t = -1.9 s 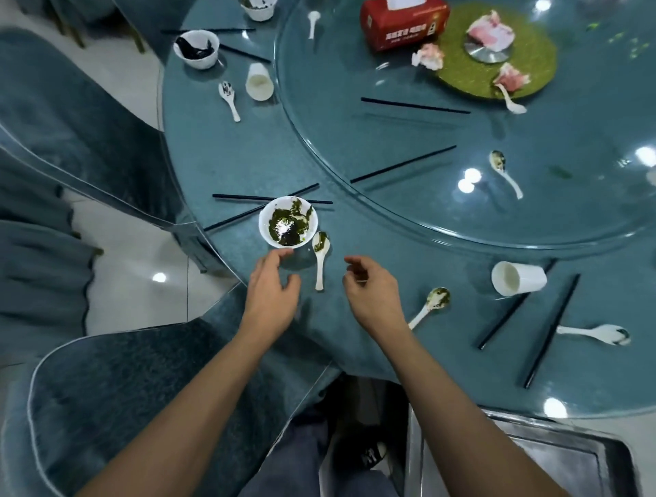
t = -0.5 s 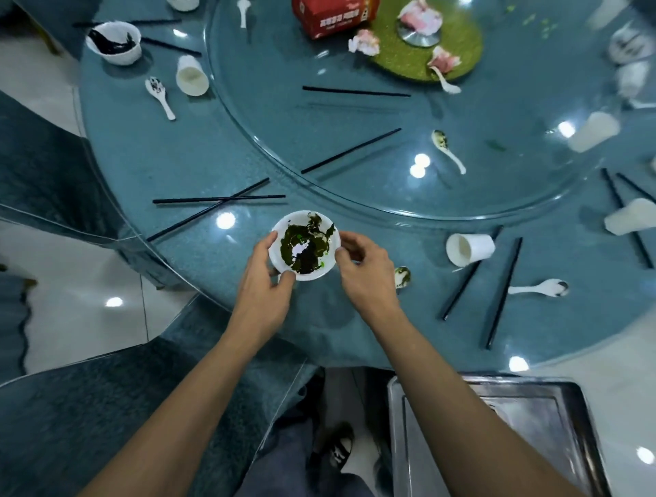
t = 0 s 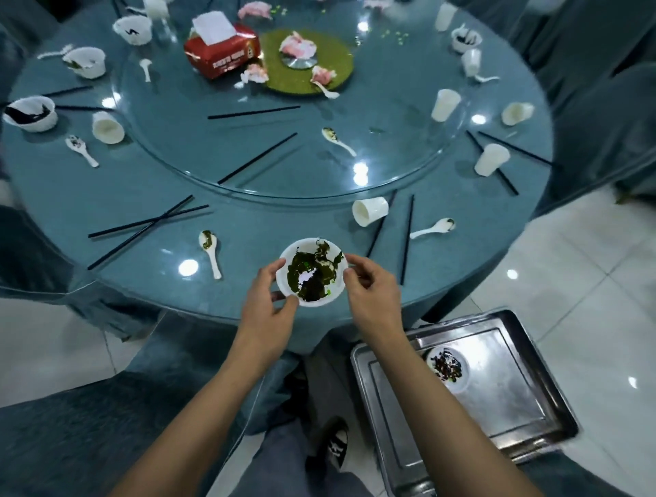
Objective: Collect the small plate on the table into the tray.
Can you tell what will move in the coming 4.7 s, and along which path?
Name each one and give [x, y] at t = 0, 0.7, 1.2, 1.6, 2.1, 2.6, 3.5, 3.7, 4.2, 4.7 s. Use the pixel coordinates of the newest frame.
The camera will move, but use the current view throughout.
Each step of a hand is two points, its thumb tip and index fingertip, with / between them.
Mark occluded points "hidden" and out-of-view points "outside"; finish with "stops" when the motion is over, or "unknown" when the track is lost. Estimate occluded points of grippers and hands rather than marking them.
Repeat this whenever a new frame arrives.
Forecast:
white bowl with green leafy scraps: [313, 273] [451, 339] [552, 454] outside outside outside outside outside outside outside
left hand: [296, 297]/[292, 259] [410, 339]/[429, 306] [499, 428]/[538, 405] outside outside outside outside outside outside outside
right hand: [349, 270]/[347, 258] [481, 340]/[480, 323] [587, 476]/[592, 451] outside outside outside outside outside outside outside

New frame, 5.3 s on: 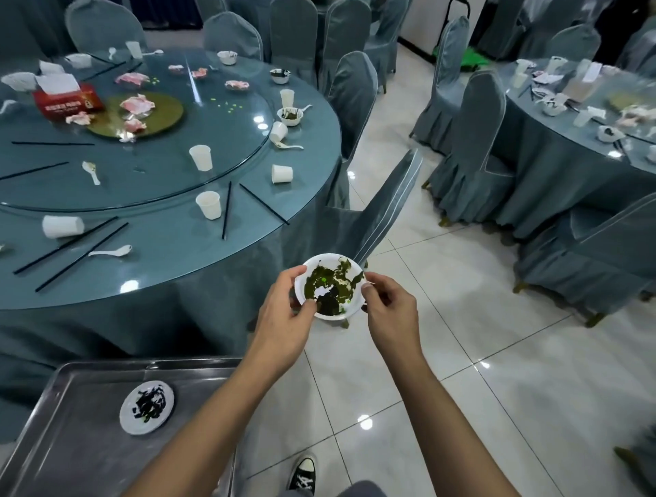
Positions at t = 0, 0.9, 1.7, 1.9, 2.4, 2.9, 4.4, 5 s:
white bowl with green leafy scraps: [331, 287] [418, 184] [422, 117] [416, 109] [406, 91] [410, 79] [341, 65] [315, 82]
left hand: [311, 299]/[309, 269] [411, 186]/[406, 167] [416, 119]/[414, 102] [411, 111]/[407, 94] [405, 92]/[400, 79] [411, 83]/[403, 71] [346, 67]/[337, 60] [319, 80]/[309, 80]
right hand: [367, 283]/[364, 273] [439, 180]/[435, 175] [437, 114]/[433, 112] [431, 105]/[427, 104] [418, 89]/[414, 87] [416, 74]/[411, 74] [340, 61]/[336, 62] [314, 78]/[310, 81]

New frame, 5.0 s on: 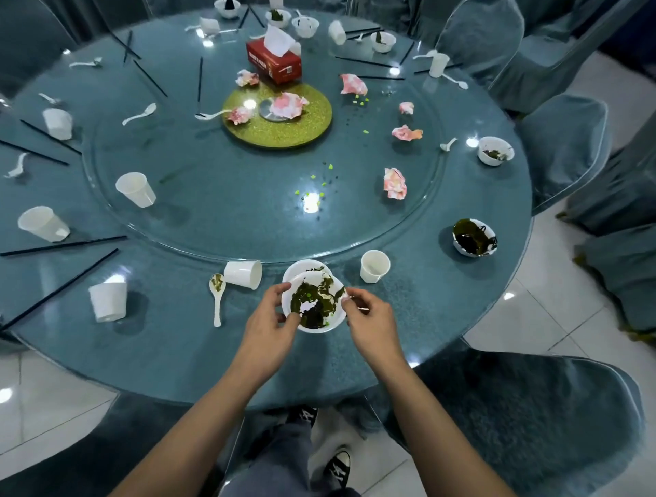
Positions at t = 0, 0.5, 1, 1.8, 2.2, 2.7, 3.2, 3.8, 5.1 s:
white bowl with green leafy scraps: [315, 301] [308, 277] [308, 278] [326, 273] [372, 291] [484, 351] [598, 387] [610, 335] [574, 251]
left hand: [298, 310]/[293, 284] [296, 287]/[294, 267] [294, 287]/[296, 266] [309, 275]/[315, 255] [357, 291]/[364, 271] [477, 363]/[474, 331] [591, 403]/[581, 364] [600, 345]/[599, 318] [580, 265]/[570, 246]
right hand: [345, 297]/[342, 290] [329, 278]/[331, 271] [326, 282]/[332, 275] [346, 281]/[346, 270] [394, 299]/[399, 288] [514, 359]/[510, 341] [633, 395]/[622, 370] [638, 339]/[626, 321] [581, 237]/[567, 230]

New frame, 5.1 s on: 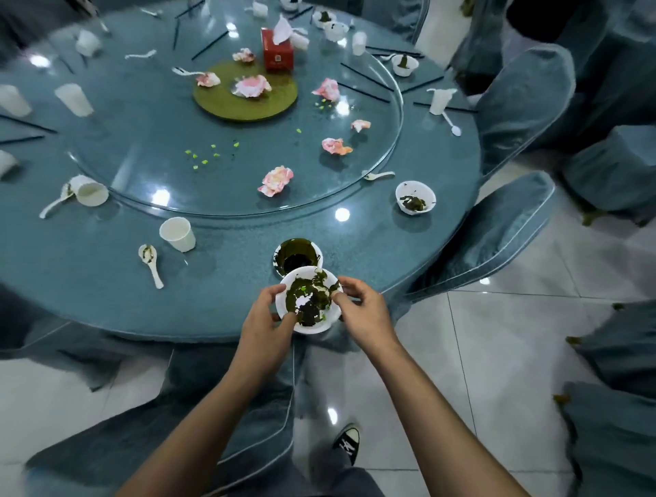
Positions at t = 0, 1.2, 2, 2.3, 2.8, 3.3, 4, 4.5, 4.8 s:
white bowl with green leafy scraps: [310, 299] [305, 253] [303, 252] [324, 233] [379, 201] [425, 182] [421, 188] [426, 181] [447, 167]
left hand: [294, 312]/[293, 287] [295, 264]/[286, 249] [297, 257]/[287, 245] [312, 241]/[306, 226] [372, 205]/[366, 192] [420, 184]/[412, 174] [415, 189]/[405, 184] [420, 183]/[414, 172] [448, 166]/[441, 156]
right hand: [336, 291]/[338, 280] [323, 247]/[321, 240] [320, 250]/[317, 245] [340, 231]/[337, 226] [397, 199]/[394, 194] [437, 179]/[434, 175] [432, 185]/[428, 186] [437, 179]/[434, 180] [457, 169]/[454, 165]

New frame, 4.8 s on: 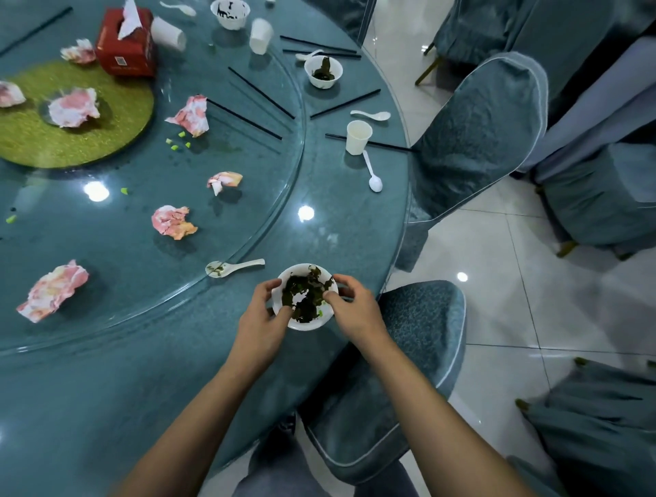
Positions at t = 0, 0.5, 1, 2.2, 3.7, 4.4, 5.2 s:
white bowl with green leafy scraps: [304, 296] [394, 271] [483, 252] [545, 118] [520, 35] [474, 17] outside
left hand: [294, 309]/[291, 284] [395, 287]/[383, 260] [484, 266]/[473, 240] [551, 116]/[535, 103] [523, 40]/[514, 25] [480, 20]/[470, 8] outside
right hand: [327, 293]/[328, 280] [409, 265]/[402, 252] [502, 244]/[487, 231] [556, 116]/[548, 109] [524, 27]/[511, 25] [474, 10]/[464, 8] outside

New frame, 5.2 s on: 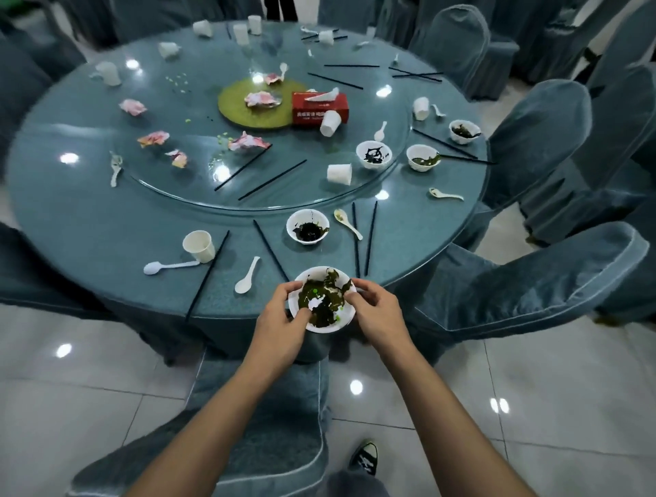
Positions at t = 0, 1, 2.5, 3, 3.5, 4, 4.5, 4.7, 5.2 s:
white bowl with green leafy scraps: [323, 299] [388, 258] [311, 219] [317, 178] [358, 136] [373, 137] [376, 141] [380, 138] [417, 133]
left hand: [311, 311]/[310, 286] [382, 266]/[374, 246] [307, 222]/[298, 213] [316, 177]/[305, 168] [351, 142]/[346, 128] [367, 139]/[361, 129] [371, 142]/[365, 132] [375, 140]/[370, 128] [411, 133]/[407, 124]
right hand: [347, 293]/[347, 284] [405, 249]/[401, 240] [323, 217]/[320, 215] [331, 178]/[327, 175] [374, 135]/[372, 133] [387, 137]/[386, 135] [390, 142]/[390, 141] [394, 142]/[392, 139] [431, 136]/[429, 131]

